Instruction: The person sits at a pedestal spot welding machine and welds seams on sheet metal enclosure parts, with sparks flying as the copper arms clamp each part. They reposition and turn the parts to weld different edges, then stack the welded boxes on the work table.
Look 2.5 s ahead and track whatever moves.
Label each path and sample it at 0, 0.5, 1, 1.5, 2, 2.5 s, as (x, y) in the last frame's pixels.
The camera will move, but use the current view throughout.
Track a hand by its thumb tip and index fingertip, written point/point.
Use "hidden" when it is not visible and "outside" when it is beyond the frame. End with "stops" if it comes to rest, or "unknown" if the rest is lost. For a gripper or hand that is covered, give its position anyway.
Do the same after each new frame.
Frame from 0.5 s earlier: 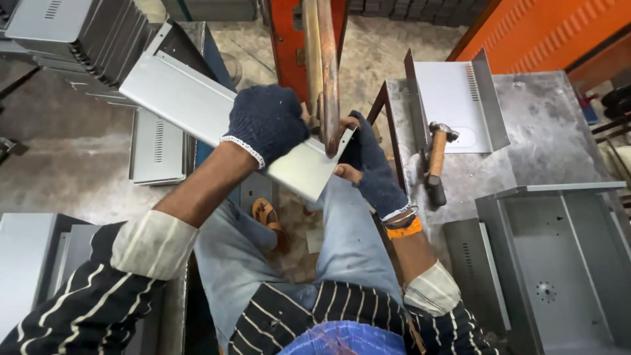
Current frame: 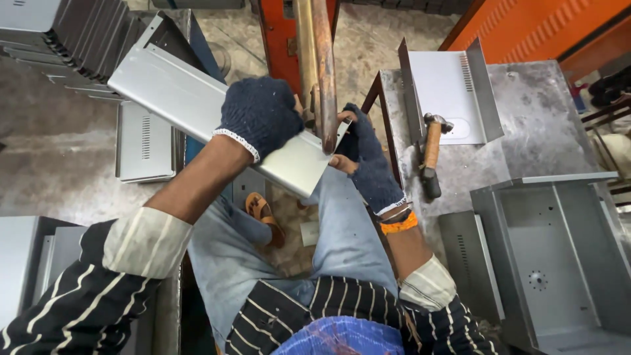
light grey sheet metal enclosure box: (227, 113) (227, 113) (239, 104) (239, 104) (243, 145) (321, 250)
left hand: (296, 103)/(280, 114) (300, 120)/(289, 113) (305, 90)/(291, 88) (307, 96)/(296, 95) (311, 134)/(297, 134) (411, 216)/(372, 235)
right hand: (326, 159)/(343, 116) (327, 159)/(341, 116) (345, 116)/(343, 88) (342, 121)/(341, 100) (347, 175)/(366, 120) (457, 191)/(428, 192)

